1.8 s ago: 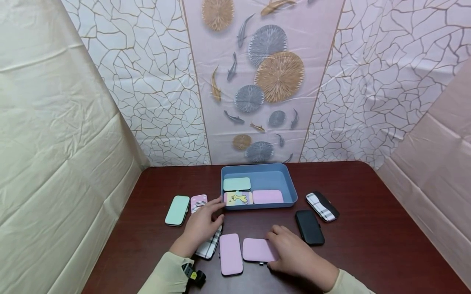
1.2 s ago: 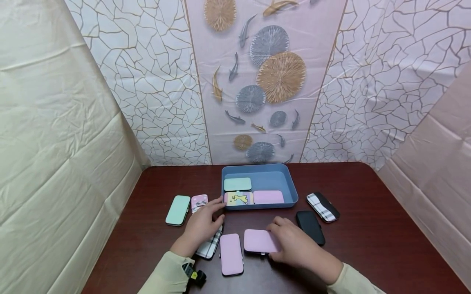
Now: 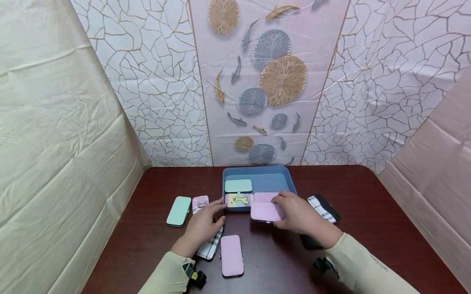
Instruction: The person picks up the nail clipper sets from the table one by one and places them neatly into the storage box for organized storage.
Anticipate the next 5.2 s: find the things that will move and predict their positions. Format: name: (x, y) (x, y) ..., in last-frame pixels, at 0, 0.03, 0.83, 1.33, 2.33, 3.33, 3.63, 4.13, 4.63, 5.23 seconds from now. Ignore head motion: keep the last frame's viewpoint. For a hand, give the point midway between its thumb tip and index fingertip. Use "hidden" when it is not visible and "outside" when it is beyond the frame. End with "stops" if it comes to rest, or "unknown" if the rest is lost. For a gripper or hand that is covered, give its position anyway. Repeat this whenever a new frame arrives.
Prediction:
pink nail clipper case: (268, 212) (268, 211) (267, 193) (267, 187) stops
right hand: (277, 212) (277, 211) (276, 195) (276, 189) stops

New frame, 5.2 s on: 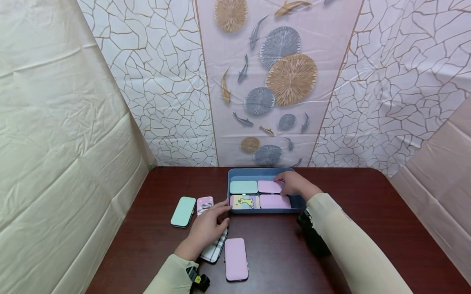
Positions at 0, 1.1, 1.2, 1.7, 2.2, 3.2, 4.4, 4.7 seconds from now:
right hand: (281, 188) (281, 188) (281, 188) (282, 183) (291, 184) (319, 219) (320, 231) (321, 231)

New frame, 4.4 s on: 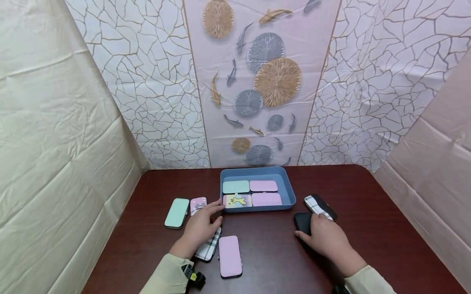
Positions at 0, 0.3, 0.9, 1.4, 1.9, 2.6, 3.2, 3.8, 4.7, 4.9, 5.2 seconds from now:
black nail clipper case: (305, 227) (305, 227) (305, 227) (301, 229) (300, 234) (294, 234) (272, 215) (252, 195) (232, 194) stops
right hand: (309, 225) (310, 225) (309, 228) (306, 228) (309, 225) (303, 226) (282, 208) (262, 190) (242, 189) stops

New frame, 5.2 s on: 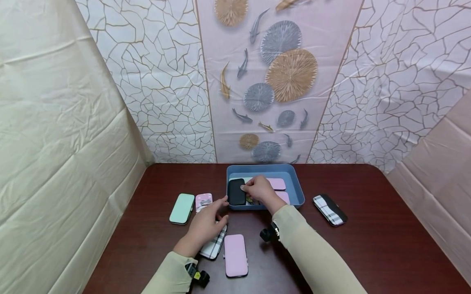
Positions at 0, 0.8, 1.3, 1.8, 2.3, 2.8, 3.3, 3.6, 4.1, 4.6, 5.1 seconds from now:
right hand: (247, 188) (247, 190) (248, 191) (249, 190) (259, 194) (250, 223) (247, 239) (243, 245) (242, 251) (242, 251) (245, 249)

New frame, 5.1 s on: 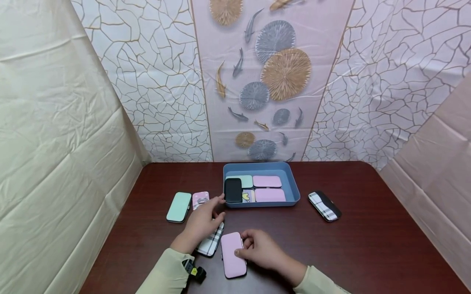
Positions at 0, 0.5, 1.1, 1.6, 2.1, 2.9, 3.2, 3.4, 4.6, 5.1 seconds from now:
pink nail clipper case: (234, 255) (236, 250) (249, 222) (255, 201) (256, 189) (253, 188) stops
right hand: (242, 245) (246, 242) (259, 216) (265, 196) (265, 184) (262, 183) stops

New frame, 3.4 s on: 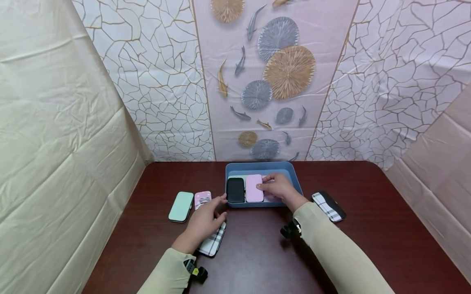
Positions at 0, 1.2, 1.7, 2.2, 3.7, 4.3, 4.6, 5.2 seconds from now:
left hand: (232, 202) (231, 202) (231, 202) (232, 203) (232, 203) (232, 189) stops
right hand: (264, 184) (264, 185) (264, 185) (265, 185) (334, 200) (338, 206) stops

